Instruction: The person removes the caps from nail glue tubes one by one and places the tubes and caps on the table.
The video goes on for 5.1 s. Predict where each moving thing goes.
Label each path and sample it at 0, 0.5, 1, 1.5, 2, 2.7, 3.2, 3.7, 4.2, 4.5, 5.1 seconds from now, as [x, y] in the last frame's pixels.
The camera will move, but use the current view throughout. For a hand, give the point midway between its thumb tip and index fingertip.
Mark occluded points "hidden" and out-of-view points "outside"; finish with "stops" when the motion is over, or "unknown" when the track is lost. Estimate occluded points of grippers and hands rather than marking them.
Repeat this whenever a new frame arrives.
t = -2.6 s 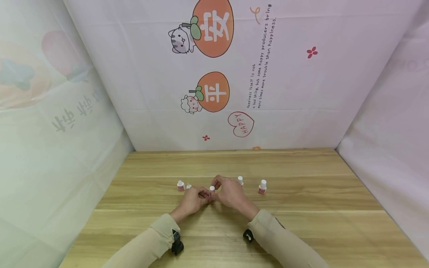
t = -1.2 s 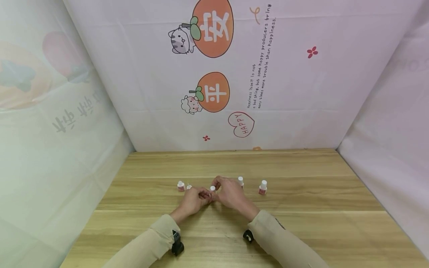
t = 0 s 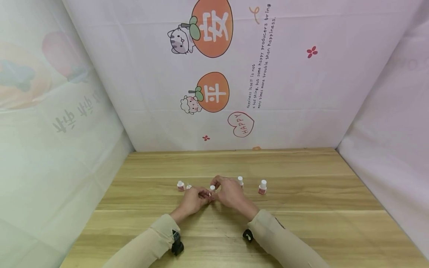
small pink and white nail glue bottle: [210, 195] [211, 195] [209, 195] [204, 196] [199, 197] [191, 197] [189, 196] stops
white nail glue brush cap: [212, 188] [213, 185] [214, 181] [215, 181] [215, 185] [209, 191] [203, 194] [198, 194] stops
left hand: [214, 198] [215, 198] [213, 198] [208, 199] [203, 200] [194, 201] [191, 199] [190, 200] [187, 200] stops
right hand: [215, 190] [216, 186] [216, 183] [217, 182] [215, 186] [211, 191] [207, 195] [202, 195] [202, 195] [205, 193] [211, 196]

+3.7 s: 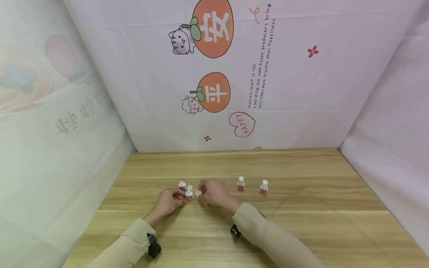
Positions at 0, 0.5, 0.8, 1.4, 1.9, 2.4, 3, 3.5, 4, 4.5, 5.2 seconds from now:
left hand: [191, 200] [189, 200] [188, 201] [189, 204] [193, 206] [199, 209] [208, 209] [216, 207] [222, 204] [225, 203] [227, 202]
right hand: [203, 195] [203, 195] [206, 193] [212, 196] [218, 196] [221, 196] [225, 198] [229, 198] [236, 196] [243, 192] [248, 182]

